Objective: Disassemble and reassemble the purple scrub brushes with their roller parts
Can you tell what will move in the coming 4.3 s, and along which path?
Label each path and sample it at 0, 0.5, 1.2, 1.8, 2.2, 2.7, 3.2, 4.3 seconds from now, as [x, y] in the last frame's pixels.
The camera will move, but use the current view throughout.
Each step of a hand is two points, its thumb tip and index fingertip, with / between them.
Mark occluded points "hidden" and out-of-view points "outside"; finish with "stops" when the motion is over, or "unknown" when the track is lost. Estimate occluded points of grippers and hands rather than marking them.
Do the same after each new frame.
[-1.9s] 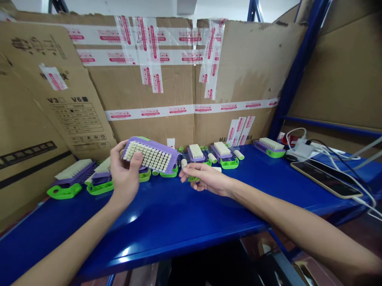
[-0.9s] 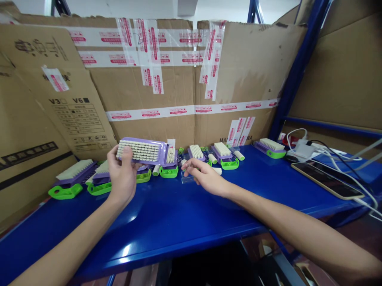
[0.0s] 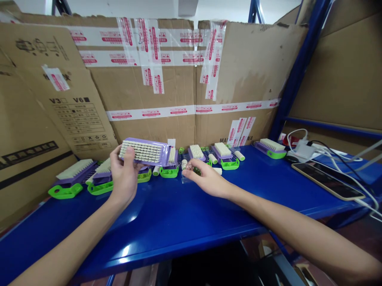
purple scrub brush body with white bristles: [144, 152] [146, 153] [146, 153] [146, 153] [148, 155] [149, 156] stops
metal coil spring: [186, 168] [178, 175] [174, 177] [174, 183] [176, 186] [178, 188] stops
right hand: [183, 170]/[189, 175] [184, 175]/[182, 173] [184, 181]/[182, 180] [181, 193]/[183, 189] [183, 196]/[184, 189] [185, 195]/[185, 187] [185, 195]/[185, 188] [187, 192]/[186, 189]

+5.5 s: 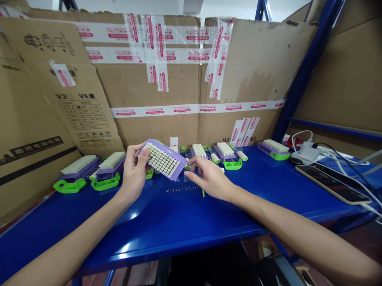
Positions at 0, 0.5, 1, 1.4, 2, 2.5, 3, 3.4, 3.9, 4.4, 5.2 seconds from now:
purple scrub brush body with white bristles: [162, 160] [164, 163] [166, 165] [169, 162] [171, 161] [177, 162] [177, 171] [178, 175] [178, 174] [173, 177] [167, 167]
green U-shaped end cap: hidden hidden hidden hidden [167, 142] [165, 148] hidden hidden hidden hidden [173, 189]
left hand: [146, 148]/[147, 149] [149, 149]/[150, 147] [154, 151]/[155, 148] [157, 152]/[156, 146] [162, 158]/[157, 145] [169, 164]/[159, 145] [178, 182]/[171, 158] [182, 193]/[176, 162] [181, 183]/[182, 162] [182, 192]/[182, 165] [170, 166]/[167, 155]
right hand: [185, 173]/[189, 168] [184, 173]/[189, 171] [185, 169]/[190, 174] [188, 165]/[190, 169] [191, 163]/[192, 165] [196, 157]/[197, 157] [196, 156]/[196, 160] [193, 158]/[194, 165] [190, 159]/[194, 166] [188, 163]/[193, 169] [180, 185]/[183, 171]

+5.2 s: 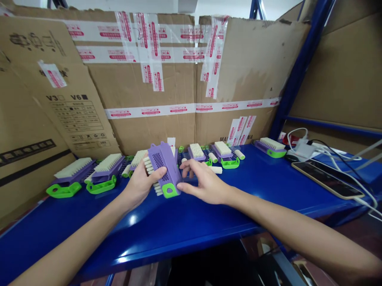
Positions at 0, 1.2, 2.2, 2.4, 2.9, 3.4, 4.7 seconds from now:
purple scrub brush body with white bristles: [164, 168] [173, 166] [172, 169] [171, 171] [171, 170] [167, 171] [167, 172]
green U-shaped end cap: [170, 190] [193, 165] [193, 169] [192, 171] [192, 174] stops
left hand: [167, 167]/[164, 156] [167, 164]/[163, 153] [168, 168]/[166, 158] [167, 171]/[166, 160] [167, 173]/[166, 160] [162, 172]/[162, 159] [155, 166]/[162, 160]
right hand: [177, 186]/[180, 171] [189, 164]/[190, 151] [191, 172]/[187, 157] [191, 173]/[187, 159] [190, 176]/[187, 158] [183, 179]/[184, 158] [185, 177]/[184, 161]

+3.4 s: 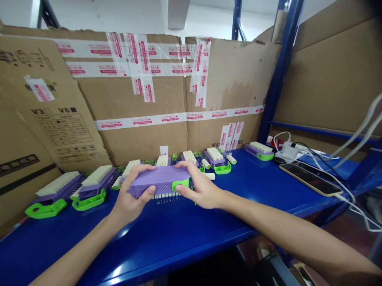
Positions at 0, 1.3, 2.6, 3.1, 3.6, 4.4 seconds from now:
left hand: [154, 182]/[154, 169] [146, 177]/[154, 170] [148, 182]/[151, 169] [151, 184]/[154, 169] stops
right hand: [175, 188]/[176, 167] [176, 186]/[175, 170] [179, 185]/[178, 161] [182, 188]/[174, 166] stops

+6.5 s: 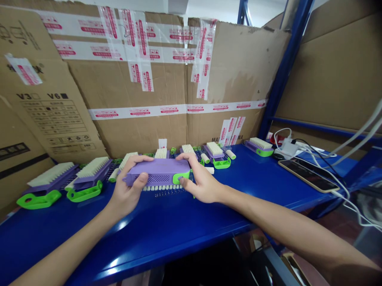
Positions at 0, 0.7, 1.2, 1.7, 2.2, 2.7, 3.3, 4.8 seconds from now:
purple scrub brush body with white bristles: [156, 174] [160, 173] [158, 174] [155, 174] [152, 176] [148, 173] [140, 162] [142, 165]
green U-shaped end cap: [181, 177] [186, 178] [185, 176] [186, 175] [186, 175] [184, 170] [181, 170] [170, 211]
left hand: [146, 169]/[151, 161] [149, 171]/[153, 162] [145, 169]/[152, 161] [142, 169]/[151, 161] [133, 166]/[149, 160] [125, 158]/[145, 158] [112, 152]/[134, 154] [116, 150]/[137, 155]
right hand: [179, 181]/[177, 161] [186, 180]/[180, 164] [185, 180]/[181, 164] [186, 181]/[180, 164] [187, 182]/[179, 165] [180, 177]/[180, 161] [179, 177]/[178, 166] [167, 219]/[184, 208]

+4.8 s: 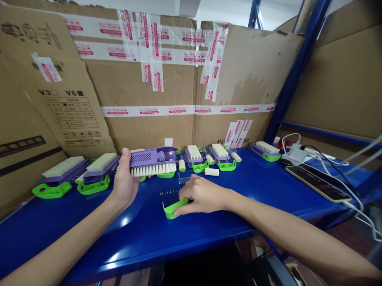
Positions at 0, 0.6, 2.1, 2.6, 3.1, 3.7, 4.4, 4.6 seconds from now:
purple scrub brush body with white bristles: [149, 162] [156, 169] [170, 169] [172, 171] [185, 161] [236, 134] [247, 146] [246, 148]
left hand: [127, 147]/[145, 153] [138, 148]/[154, 158] [165, 167]/[161, 159] [164, 166]/[163, 160] [163, 167]/[167, 156] [160, 163]/[164, 158] [162, 164]/[165, 163] [162, 165]/[165, 164]
right hand: [172, 217]/[188, 207] [178, 185]/[188, 162] [175, 193]/[181, 153] [178, 188]/[172, 163] [188, 176]/[186, 149] [231, 140]/[240, 131] [241, 149]/[251, 144] [240, 151]/[250, 146]

